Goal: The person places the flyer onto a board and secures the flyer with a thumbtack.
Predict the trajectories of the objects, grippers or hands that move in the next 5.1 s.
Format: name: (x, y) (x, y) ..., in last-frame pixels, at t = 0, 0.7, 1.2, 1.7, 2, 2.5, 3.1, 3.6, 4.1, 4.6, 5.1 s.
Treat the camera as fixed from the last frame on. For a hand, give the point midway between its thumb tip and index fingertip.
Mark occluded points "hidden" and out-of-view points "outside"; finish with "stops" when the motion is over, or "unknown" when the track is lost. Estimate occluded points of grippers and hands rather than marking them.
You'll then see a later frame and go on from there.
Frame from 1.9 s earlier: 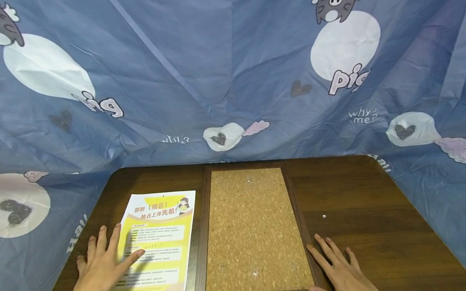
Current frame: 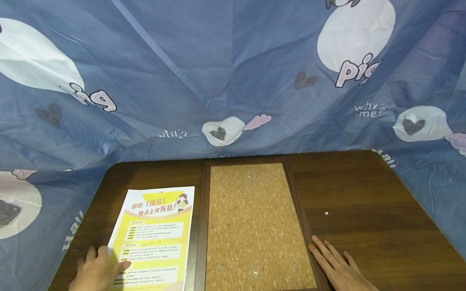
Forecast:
yellow and white paper flyer: (154, 239) (151, 239) (145, 238) (138, 235) (135, 233) (136, 230) (142, 224) (145, 223) (152, 218) (165, 214) (175, 212)
left hand: (124, 250) (116, 251) (108, 246) (101, 242) (98, 241) (100, 240) (111, 237) (113, 234) (123, 229) (136, 224) (146, 223)

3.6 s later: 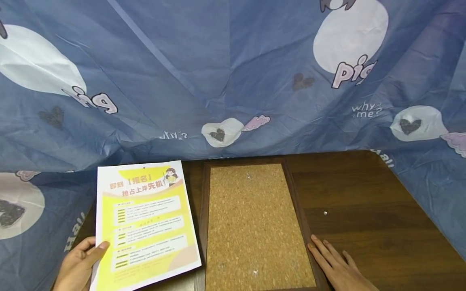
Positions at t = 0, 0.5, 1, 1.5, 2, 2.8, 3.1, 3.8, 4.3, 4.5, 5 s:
yellow and white paper flyer: (146, 223) (152, 218) (165, 214) (175, 212) (182, 213) (192, 212) (196, 213) (201, 214) (205, 213) (207, 214) (212, 215)
left hand: (114, 234) (124, 229) (137, 224) (146, 223) (151, 221) (162, 218) (164, 217) (170, 217) (174, 217) (176, 217) (181, 217)

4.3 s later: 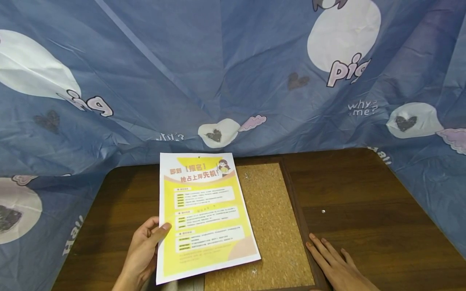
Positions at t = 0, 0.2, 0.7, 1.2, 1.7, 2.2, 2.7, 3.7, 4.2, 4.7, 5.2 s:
yellow and white paper flyer: (203, 214) (206, 215) (210, 215) (216, 217) (221, 217) (227, 217) (229, 217) (235, 218) (241, 218) (244, 218) (249, 219)
left hand: (172, 218) (174, 219) (179, 219) (185, 220) (189, 220) (194, 221) (197, 220) (203, 220) (209, 221) (212, 220) (217, 221)

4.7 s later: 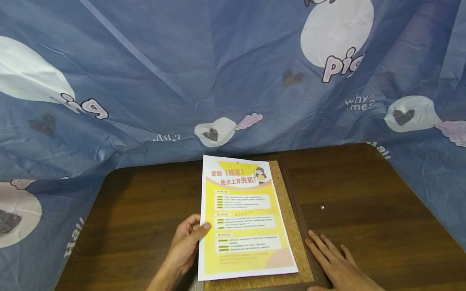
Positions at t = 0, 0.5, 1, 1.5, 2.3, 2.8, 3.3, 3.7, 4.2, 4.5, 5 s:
yellow and white paper flyer: (242, 217) (247, 218) (249, 216) (252, 215) (253, 219) stops
left hand: (210, 219) (215, 220) (218, 218) (221, 217) (223, 218) (223, 219) (220, 219) (219, 219) (213, 220) (206, 219) (195, 221)

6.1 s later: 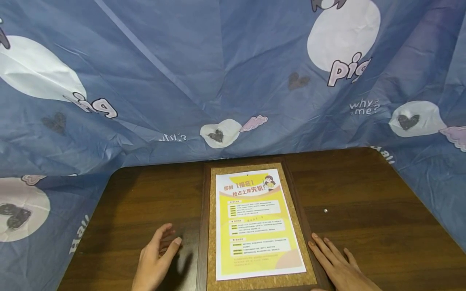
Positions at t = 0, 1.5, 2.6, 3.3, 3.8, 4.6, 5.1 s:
left hand: (179, 226) (205, 255) (204, 259) unknown
right hand: (301, 257) (303, 260) (306, 251) (311, 216) (313, 197) unknown

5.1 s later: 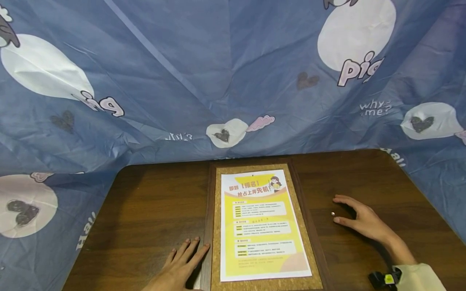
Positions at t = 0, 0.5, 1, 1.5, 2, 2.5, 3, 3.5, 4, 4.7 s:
small silver thumbtack: (333, 213) (333, 213) (333, 213) (332, 213) (332, 212) (333, 212) (334, 204) (324, 197) (309, 190) (286, 183)
right hand: (325, 205) (324, 211) (323, 211) (324, 211) (324, 210) (325, 209) (326, 202) (317, 194) (303, 189) (281, 181)

